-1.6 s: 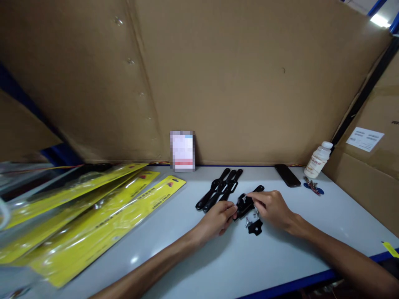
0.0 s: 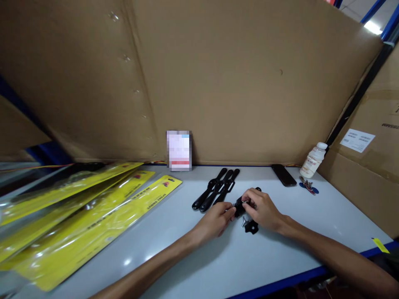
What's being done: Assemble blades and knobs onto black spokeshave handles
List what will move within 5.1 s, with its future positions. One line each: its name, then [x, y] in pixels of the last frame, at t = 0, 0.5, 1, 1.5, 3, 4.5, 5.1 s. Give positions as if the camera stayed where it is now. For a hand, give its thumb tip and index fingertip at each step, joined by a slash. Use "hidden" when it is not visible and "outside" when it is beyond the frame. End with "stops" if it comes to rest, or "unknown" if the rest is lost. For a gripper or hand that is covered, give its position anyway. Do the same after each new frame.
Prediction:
black spokeshave handle: [241, 206] [240, 198] [238, 200] [235, 196] [230, 190] stops
white plastic drink bottle: [312, 162] [312, 162] [312, 162] [312, 162] [313, 163] outside hidden
black cap plate: [242, 206] hidden hidden hidden [266, 196] stops
left hand: [241, 207]/[232, 218] [239, 201]/[229, 213] [240, 200]/[230, 213] [234, 200]/[229, 210] [213, 183]/[210, 187] outside unknown
right hand: [245, 204]/[243, 205] [263, 191]/[260, 192] [244, 194]/[238, 188] [248, 178]/[251, 180] [315, 147]/[325, 149] unknown

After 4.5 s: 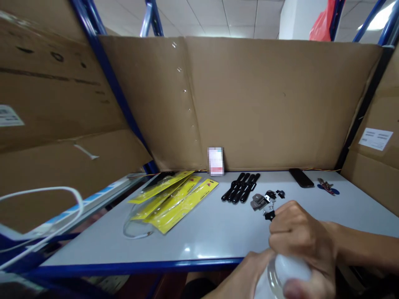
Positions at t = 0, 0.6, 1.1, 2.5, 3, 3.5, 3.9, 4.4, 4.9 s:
white plastic drink bottle: [277, 284] [243, 270] [244, 256] hidden hidden [200, 189] [208, 191] [233, 227] [248, 248]
white bottle cap: [293, 271] [255, 232] [247, 221] [293, 165] [293, 166] [292, 167] [292, 167] [289, 165] [260, 192]
left hand: outside/[287, 275] outside/[264, 264] [257, 279]/[252, 245] unknown
right hand: [273, 298]/[296, 261] [237, 270]/[242, 242] [240, 236]/[261, 229] [294, 161]/[295, 167] [292, 161]/[294, 168] [291, 161]/[293, 169] [290, 161]/[293, 169] [289, 159]/[288, 169] [263, 218]/[272, 215]

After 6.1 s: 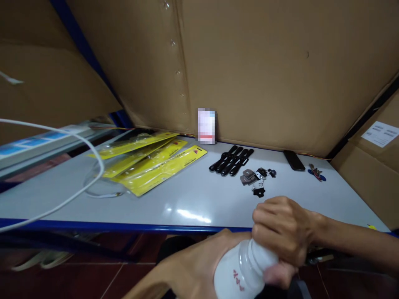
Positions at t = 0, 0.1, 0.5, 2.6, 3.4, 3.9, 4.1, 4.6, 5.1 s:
black spokeshave handle: [242, 161] [242, 161] [242, 161] [242, 161] [243, 161] [238, 152] [242, 159] [240, 160] [235, 157]
white plastic drink bottle: [241, 271] [244, 281] [250, 242] [332, 152] stops
white bottle cap: [264, 253] [272, 282] [262, 221] [345, 138] stops
right hand: outside/[264, 247] outside/[269, 257] [252, 220]/[267, 223] [328, 164]/[330, 160] [272, 174]/[275, 174] [269, 166]/[270, 167] [261, 174]/[263, 173] [267, 171]/[267, 171] [244, 177]/[251, 173]

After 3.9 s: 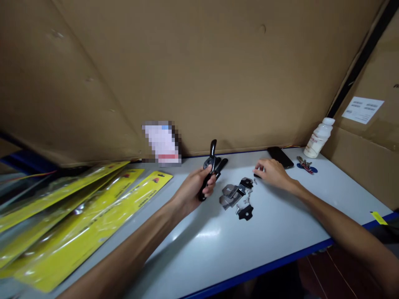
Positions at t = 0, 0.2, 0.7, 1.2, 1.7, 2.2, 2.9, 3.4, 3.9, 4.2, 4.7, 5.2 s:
black spokeshave handle: [209, 169] [215, 178] [211, 180] [204, 177] [213, 181] [219, 186] [222, 190] stops
flat steel blade: [228, 190] [228, 190] [228, 190] [229, 191] [233, 187] [229, 194] [221, 189] stops
black cap plate: [257, 174] [258, 174] [259, 174] [260, 173] [260, 173] [260, 173] [260, 173] [260, 173] [259, 170] [234, 181] [232, 189] [233, 186]
left hand: [215, 166]/[212, 174] [220, 178]/[211, 190] [213, 180]/[214, 191] [208, 175]/[211, 184] [216, 179]/[218, 191] [221, 183]/[219, 201] [226, 188]/[228, 201] [224, 188]/[219, 204] [225, 188]/[219, 204] [228, 189]/[226, 202] stops
right hand: [254, 172]/[257, 172] [247, 185]/[250, 181] [254, 178]/[253, 178] [227, 194]/[235, 186] [231, 184]/[238, 185] [228, 188]/[237, 190] [230, 191]/[237, 192] [264, 164]/[268, 169] [259, 169]/[264, 173] [231, 184]/[239, 186] [233, 181]/[244, 190] [230, 176]/[241, 187]

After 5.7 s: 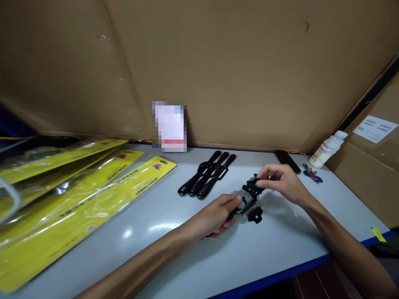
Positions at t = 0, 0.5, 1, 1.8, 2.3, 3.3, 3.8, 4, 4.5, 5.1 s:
black spokeshave handle: [244, 202] [243, 204] [239, 191] [240, 190] [240, 190] [239, 191] [244, 199] [243, 200] [240, 205] [242, 205]
flat steel blade: [241, 199] [238, 196] [234, 187] hidden hidden hidden hidden hidden hidden hidden
black cap plate: [254, 184] [250, 196] [243, 191] [243, 191] [243, 191] [243, 192] [245, 200] [244, 202] [241, 207] [245, 207]
small silver thumb screw: hidden hidden hidden hidden hidden [269, 178] [248, 191] [245, 193] [239, 196] [240, 196]
left hand: [248, 196]/[238, 210] [251, 198]/[238, 214] [239, 191]/[229, 205] [242, 191]/[238, 205] [242, 190]/[232, 206] [241, 191]/[231, 208] [246, 197]/[238, 210] [246, 198]/[239, 209] [243, 201]/[238, 207] [242, 199]/[242, 207]
right hand: [255, 184]/[259, 184] [244, 196]/[243, 199] [259, 175]/[260, 181] [244, 196]/[250, 203] [251, 182]/[253, 190] [274, 177]/[276, 182] [250, 191]/[252, 198] [254, 193]/[251, 199] [250, 194]/[247, 200] [245, 193]/[244, 198]

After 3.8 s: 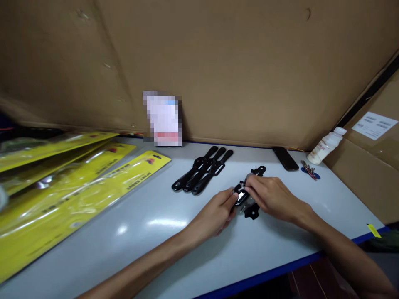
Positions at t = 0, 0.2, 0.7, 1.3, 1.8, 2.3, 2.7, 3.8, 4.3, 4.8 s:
black cap plate: [241, 196] [241, 197] [238, 201] [241, 201] [242, 201] [242, 202] [242, 200] [246, 204] [244, 205] [243, 202]
small silver thumb screw: [245, 187] [242, 188] [235, 192] [237, 192] [237, 192] [237, 195] [237, 194] [239, 195] [237, 196] [240, 193]
left hand: [243, 193]/[234, 206] [243, 194]/[236, 205] [240, 197]/[235, 203] [239, 195]/[239, 203] [240, 198]/[242, 202] [244, 200]/[245, 200] [243, 202]/[242, 202] [243, 200]/[242, 204] [243, 200]/[242, 203] [239, 196]/[236, 205]
right hand: [247, 187]/[249, 194] [251, 189]/[248, 195] [247, 190]/[243, 196] [242, 189]/[241, 194] [242, 191]/[240, 194] [242, 193]/[237, 195] [242, 192]/[240, 196] [241, 195]/[241, 197] [241, 195]/[238, 201] [242, 191]/[246, 195]

